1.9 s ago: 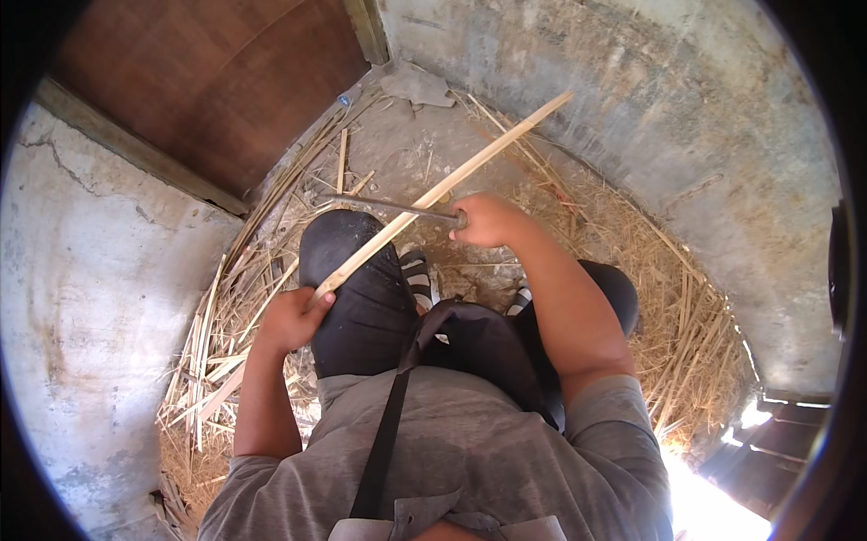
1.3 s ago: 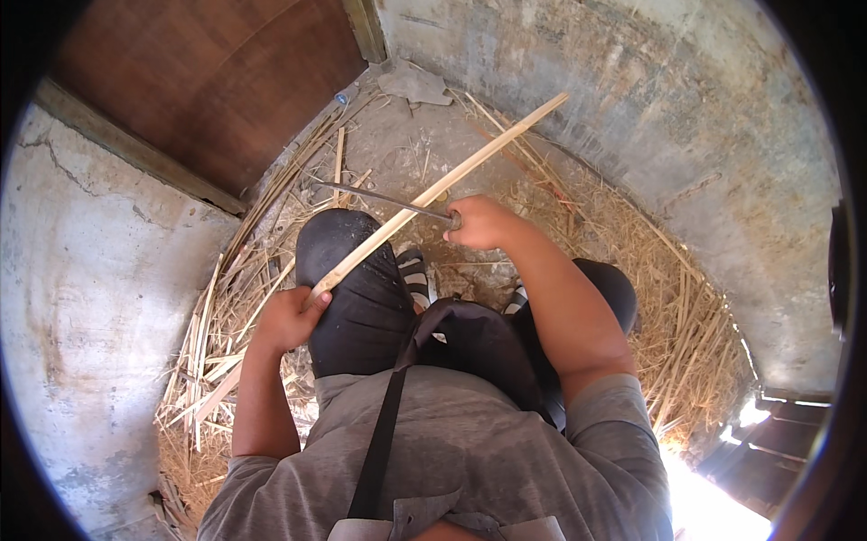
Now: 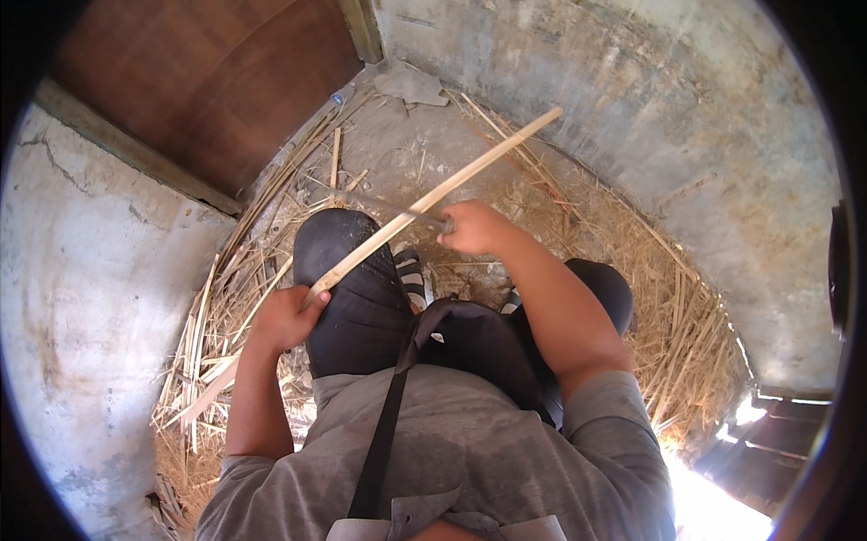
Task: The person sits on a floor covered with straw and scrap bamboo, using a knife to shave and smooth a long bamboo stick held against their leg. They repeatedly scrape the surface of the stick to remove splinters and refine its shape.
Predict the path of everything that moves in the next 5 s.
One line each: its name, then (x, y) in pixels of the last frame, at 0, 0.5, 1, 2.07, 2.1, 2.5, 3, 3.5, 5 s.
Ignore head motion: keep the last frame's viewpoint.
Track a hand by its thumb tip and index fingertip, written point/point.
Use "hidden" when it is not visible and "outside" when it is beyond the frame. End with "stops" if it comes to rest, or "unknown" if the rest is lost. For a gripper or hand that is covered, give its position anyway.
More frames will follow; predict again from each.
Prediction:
long metal knife: (394, 208) (407, 206) (443, 177) (453, 166) (453, 170) (431, 192) (369, 236) (410, 195) (387, 217)
right hand: (443, 241)/(448, 218) (449, 241)/(452, 219) (470, 216)/(478, 197) (468, 212)/(475, 195) (471, 212)/(478, 195) (454, 222)/(463, 201) (428, 256)/(429, 234) (445, 231)/(451, 210) (435, 244)/(439, 223)

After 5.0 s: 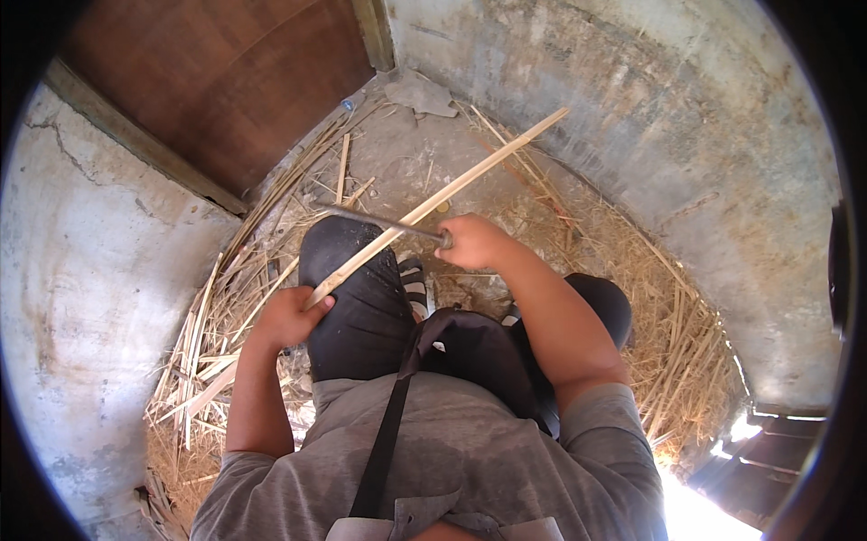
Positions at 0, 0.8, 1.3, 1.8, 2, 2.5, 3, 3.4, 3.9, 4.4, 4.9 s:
long metal knife: (393, 226) (390, 223) (446, 178) (406, 212) (454, 175) (461, 181) (412, 220) (411, 215) (458, 180) (449, 187) (393, 224)
right hand: (439, 255)/(443, 234) (442, 254)/(444, 233) (473, 224)/(484, 203) (449, 241)/(455, 222) (474, 219)/(484, 202) (472, 221)/(483, 204) (449, 248)/(454, 225) (446, 250)/(451, 226) (477, 224)/(490, 203) (464, 225)/(476, 206) (443, 252)/(450, 232)

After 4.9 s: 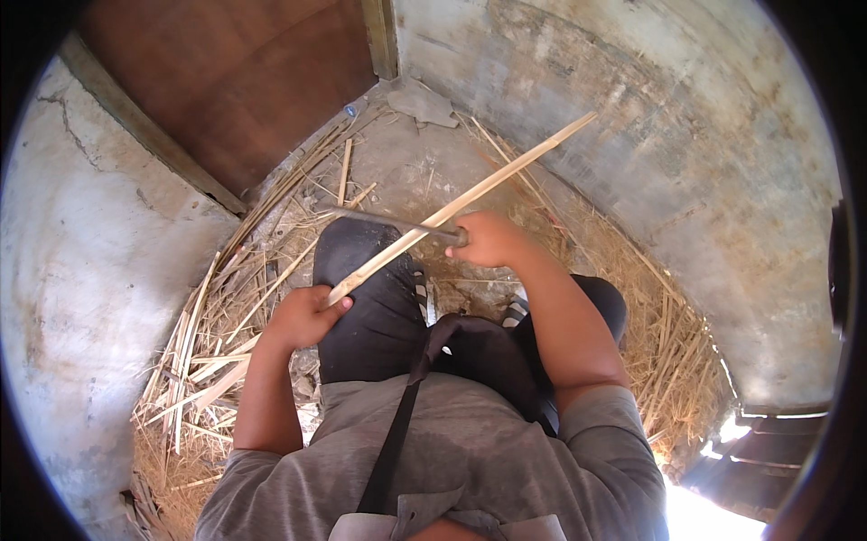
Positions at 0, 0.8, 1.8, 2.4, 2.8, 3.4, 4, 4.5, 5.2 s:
long bamboo strip: (424, 229) (414, 221) (411, 231) (407, 231) (407, 233) (407, 230) (407, 232) stops
long metal knife: (405, 226) (477, 177) (432, 216) (443, 207) (408, 227) (437, 205) (456, 192) (455, 195) (471, 186)
right hand: (453, 255)/(459, 236) (484, 220)/(498, 205) (461, 248)/(469, 233) (465, 242)/(471, 219) (452, 260)/(455, 239) (463, 244)/(469, 220) (473, 233)/(486, 211) (471, 231)/(482, 210) (479, 226)/(492, 216)

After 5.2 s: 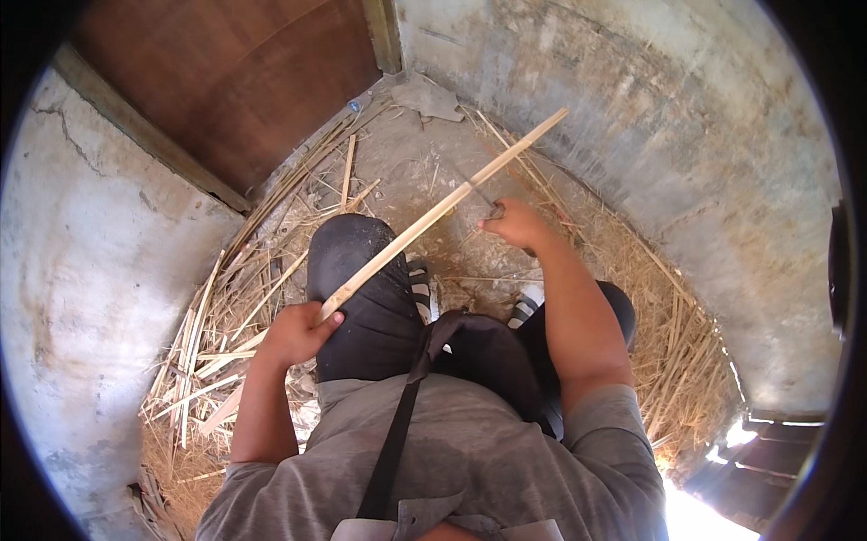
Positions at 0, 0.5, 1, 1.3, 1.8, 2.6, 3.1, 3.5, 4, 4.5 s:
long metal knife: (471, 183) (428, 218) (394, 238) (469, 181) (396, 238) (409, 224) (436, 204) (414, 208) (427, 215) (388, 242)
right hand: (479, 224)/(494, 214) (458, 253)/(462, 230) (444, 270)/(451, 243) (478, 225)/(493, 214) (447, 265)/(452, 243) (452, 257)/(458, 234) (462, 243)/(470, 220) (462, 245)/(468, 224) (464, 248)/(471, 224) (443, 267)/(445, 244)

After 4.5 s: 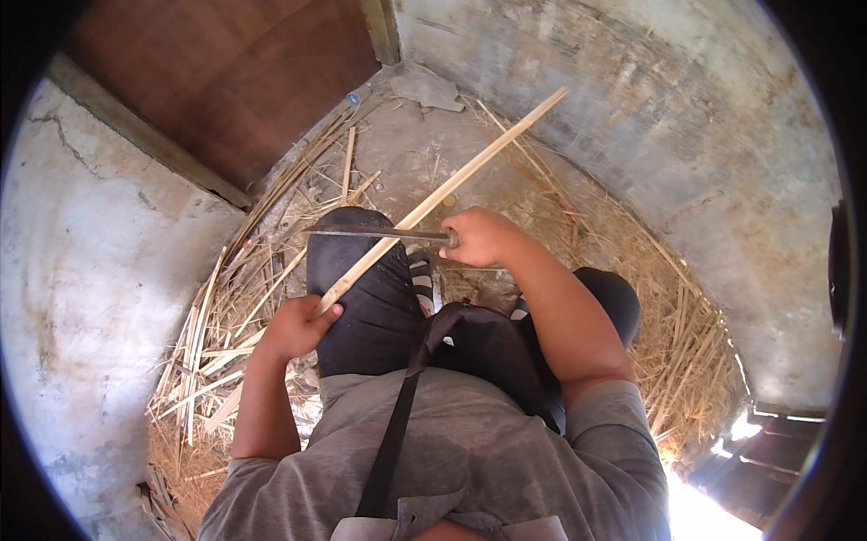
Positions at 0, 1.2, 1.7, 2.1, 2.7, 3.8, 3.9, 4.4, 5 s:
long metal knife: (389, 234) (427, 200) (454, 176) (402, 213) (424, 203) (461, 176) (473, 172) (393, 222) (401, 213)
right hand: (444, 258)/(447, 234) (459, 239)/(465, 218) (475, 220)/(489, 199) (450, 250)/(454, 228) (457, 239)/(463, 218) (473, 215)/(488, 198) (477, 212)/(494, 198) (446, 251)/(449, 230) (448, 248)/(452, 227)

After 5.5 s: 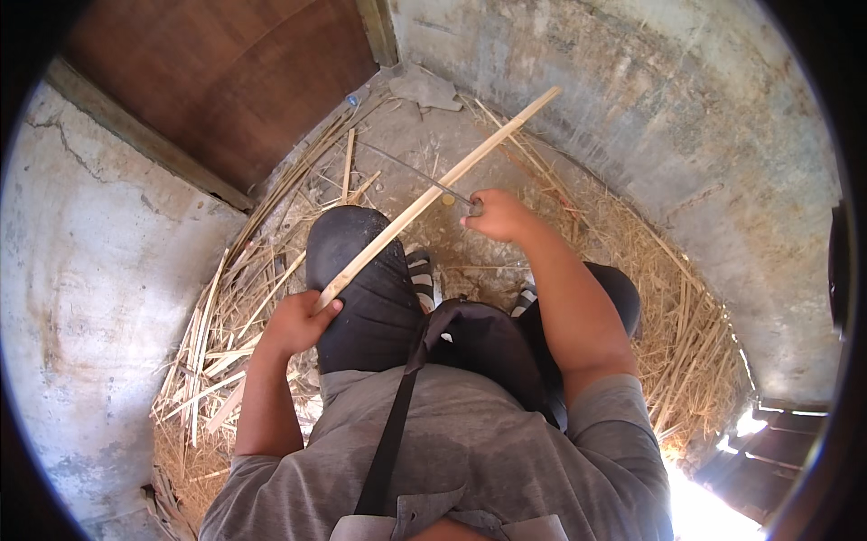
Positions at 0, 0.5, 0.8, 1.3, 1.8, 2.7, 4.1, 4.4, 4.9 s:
long metal knife: (425, 177) (399, 209) (425, 179) (463, 170) (386, 230) (400, 213) (386, 228) (447, 184) (389, 216)
right hand: (464, 223)/(472, 203) (450, 238)/(455, 218) (465, 224)/(470, 205) (473, 213)/(484, 194) (444, 251)/(446, 230) (451, 243)/(455, 222) (443, 252)/(445, 231) (466, 223)/(473, 203) (444, 247)/(446, 224)

